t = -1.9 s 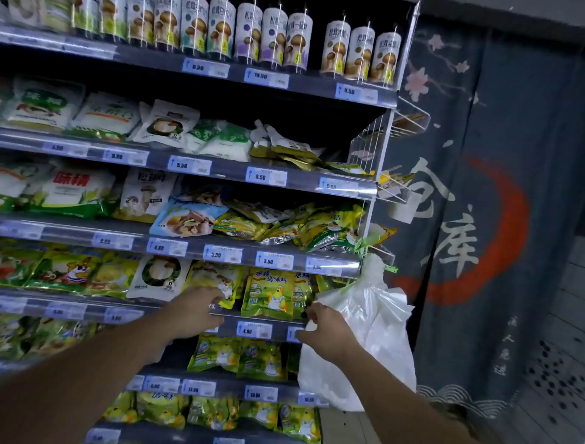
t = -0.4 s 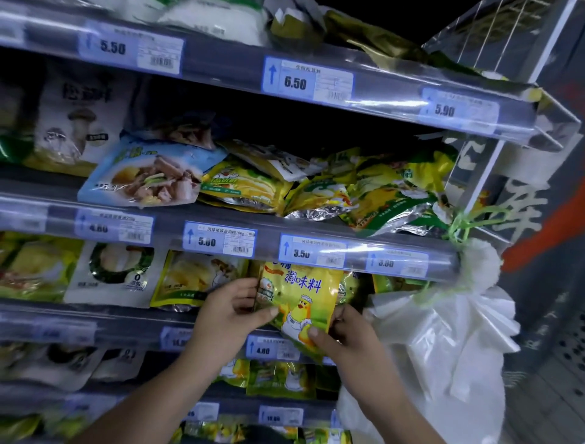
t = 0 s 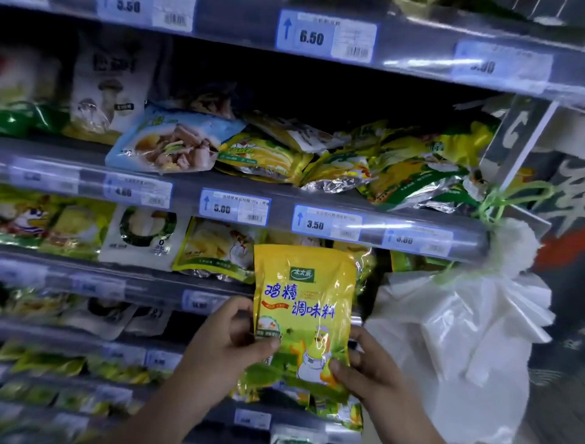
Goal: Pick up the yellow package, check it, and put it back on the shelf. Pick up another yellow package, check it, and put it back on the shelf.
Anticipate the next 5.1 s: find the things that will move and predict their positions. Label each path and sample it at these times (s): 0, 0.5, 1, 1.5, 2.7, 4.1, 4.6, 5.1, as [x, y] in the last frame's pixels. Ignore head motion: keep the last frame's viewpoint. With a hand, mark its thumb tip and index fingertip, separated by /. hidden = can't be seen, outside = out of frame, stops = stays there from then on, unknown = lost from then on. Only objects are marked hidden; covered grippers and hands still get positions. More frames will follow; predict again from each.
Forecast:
yellow chicken bouillon packet: [302, 320] [297, 380] [315, 380] [304, 397] [306, 266] [317, 265] stops
yellow spouted pouch with chef picture: [218, 247] [218, 247] [218, 247] [218, 247] [218, 247] [209, 243] [211, 248] [222, 269]
left hand: [283, 345]/[270, 318] [273, 411]/[278, 375] [285, 337]/[288, 329] [271, 317]/[275, 317] [292, 282]/[286, 261] [189, 263]/[187, 246] [184, 266]/[188, 252] [196, 256]/[200, 254]
right hand: [326, 368]/[325, 336] [320, 407]/[310, 362] [340, 381]/[332, 350] [345, 343]/[331, 333] [320, 278]/[334, 267] [228, 261]/[244, 249] [216, 238]/[251, 245] [242, 271]/[264, 281]

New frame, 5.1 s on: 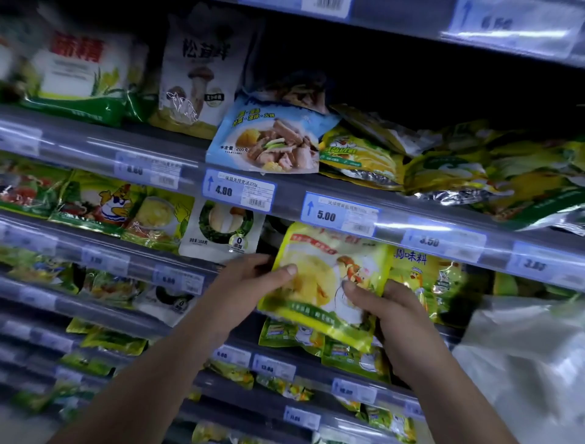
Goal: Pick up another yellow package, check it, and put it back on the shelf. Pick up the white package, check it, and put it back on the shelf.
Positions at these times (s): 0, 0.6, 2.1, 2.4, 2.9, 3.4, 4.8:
yellow spouted pouch with chef picture: [326, 282] [315, 378] [203, 367] [227, 348] [304, 275] [312, 252] [299, 246]
white mushroom seasoning pouch: [223, 229] [223, 229] [223, 229] [223, 229] [223, 229] [223, 229] [206, 237]
left hand: [298, 265]/[289, 259] [267, 333]/[261, 328] [214, 310]/[214, 285] [224, 275]/[226, 272] [283, 304]/[270, 275] [297, 259]/[289, 225] [190, 240]/[192, 229]
right hand: [343, 285]/[365, 296] [351, 359]/[331, 358] [249, 351]/[252, 331] [242, 383]/[256, 360] [320, 290]/[328, 295] [326, 268]/[346, 254] [217, 246]/[225, 248]

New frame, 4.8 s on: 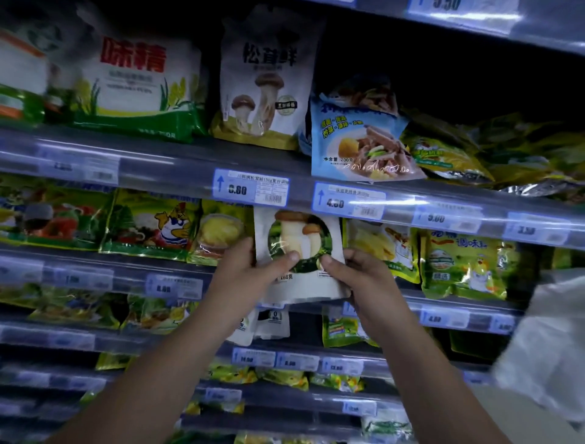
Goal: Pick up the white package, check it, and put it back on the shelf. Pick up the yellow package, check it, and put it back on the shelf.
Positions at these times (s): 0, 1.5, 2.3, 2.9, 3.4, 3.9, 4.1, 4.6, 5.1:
white mushroom seasoning pouch: [300, 251] outside [255, 369] [281, 309] [305, 310] [341, 249] [334, 245] [320, 242] [325, 243]
left hand: [296, 257]/[288, 244] [310, 387]/[338, 368] [216, 276]/[232, 268] [238, 246]/[245, 237] [268, 296]/[281, 303] [280, 263]/[284, 256] [261, 265]/[268, 260] [200, 252]/[209, 248] [210, 246]/[202, 232]
right hand: [322, 259]/[324, 259] [392, 395]/[375, 375] [300, 365]/[288, 319] [314, 349]/[301, 335] [337, 337]/[325, 327] [363, 265]/[360, 257] [356, 248]/[360, 245] [341, 246]/[357, 230] [231, 234]/[264, 234]

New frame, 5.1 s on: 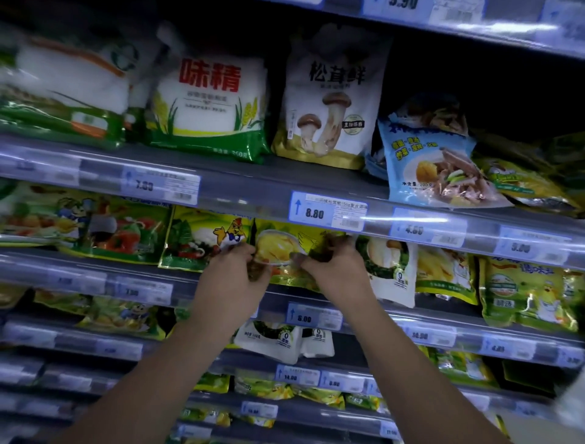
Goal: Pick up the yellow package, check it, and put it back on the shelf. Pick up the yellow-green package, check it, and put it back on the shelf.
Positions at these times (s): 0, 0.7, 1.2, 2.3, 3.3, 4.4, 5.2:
yellow spouted pouch with soup bowl picture: [288, 252] [305, 309] [345, 421] outside [250, 319] [302, 257] [300, 257]
left hand: [270, 265]/[260, 250] [288, 324]/[293, 309] [305, 413]/[322, 410] [253, 367]/[272, 361] [220, 297]/[226, 318] [284, 249]/[269, 226] [264, 266]/[257, 235]
right hand: [291, 253]/[320, 254] [338, 316]/[322, 305] [384, 395]/[367, 397] [356, 374]/[328, 369] [268, 341]/[263, 325] [328, 252]/[347, 262] [317, 259]/[326, 245]

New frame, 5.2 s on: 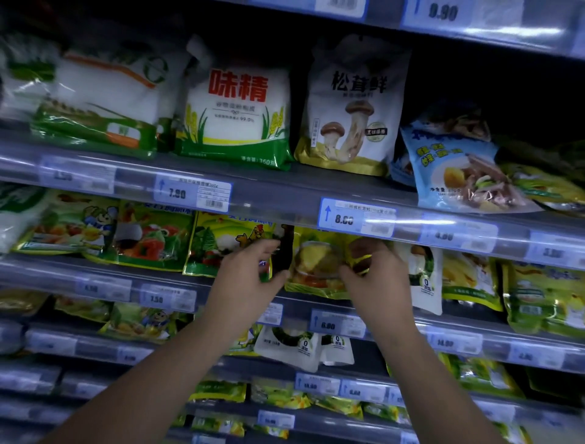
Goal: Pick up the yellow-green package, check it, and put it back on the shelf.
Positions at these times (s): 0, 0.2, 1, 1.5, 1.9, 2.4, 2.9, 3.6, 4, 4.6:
yellow spouted pouch with soup bowl picture: [322, 263] [335, 260] stops
yellow-green spouted pouch with cartoon chicken: [229, 244] [229, 244] [224, 256] [237, 357] outside outside [104, 403] [129, 340] [123, 355] [212, 293]
left hand: [288, 272]/[281, 241] [216, 255]/[202, 233] [201, 252]/[195, 238] [203, 390]/[217, 355] [169, 441]/[185, 397] [129, 372]/[156, 361] [68, 315]/[80, 304] [90, 319]/[108, 295] [117, 294]/[114, 259] [174, 303]/[182, 300]
right hand: [340, 265]/[349, 251] [270, 258]/[283, 239] [246, 249]/[265, 252] [285, 348]/[284, 328] [282, 441]/[270, 397] [262, 399]/[242, 396] [185, 340]/[164, 338] [152, 349]/[185, 319] [163, 358]/[163, 335] [238, 302]/[242, 281]

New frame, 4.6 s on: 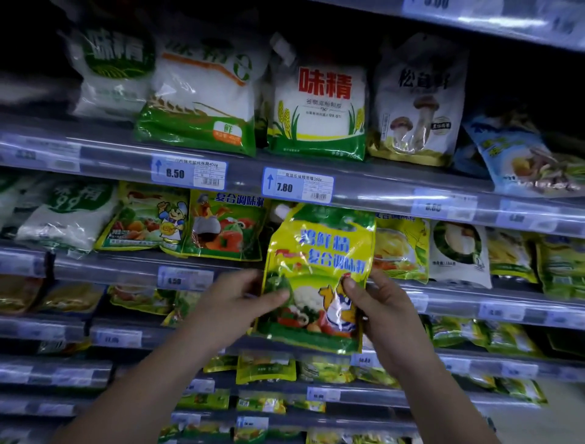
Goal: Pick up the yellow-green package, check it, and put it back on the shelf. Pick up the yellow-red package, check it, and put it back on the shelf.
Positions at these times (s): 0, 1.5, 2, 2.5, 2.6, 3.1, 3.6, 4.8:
yellow-green spouted pouch with cartoon chicken: [317, 277] [319, 236] stops
yellow spouted pouch with red label: [224, 225] [224, 225] [228, 225] [230, 277] [235, 296] [235, 373] [160, 424] [144, 328]
left hand: [287, 288]/[290, 285] [199, 240]/[180, 218] [195, 233]/[195, 222] [205, 305]/[214, 297] [205, 328]/[217, 320] [184, 428]/[196, 409] [120, 363]/[136, 359] [117, 239]/[140, 234]
right hand: [347, 284]/[341, 266] [246, 236]/[262, 229] [237, 216]/[253, 221] [258, 301]/[252, 290] [261, 324]/[266, 290] [277, 383]/[273, 362] [214, 360]/[207, 358] [221, 258]/[197, 263]

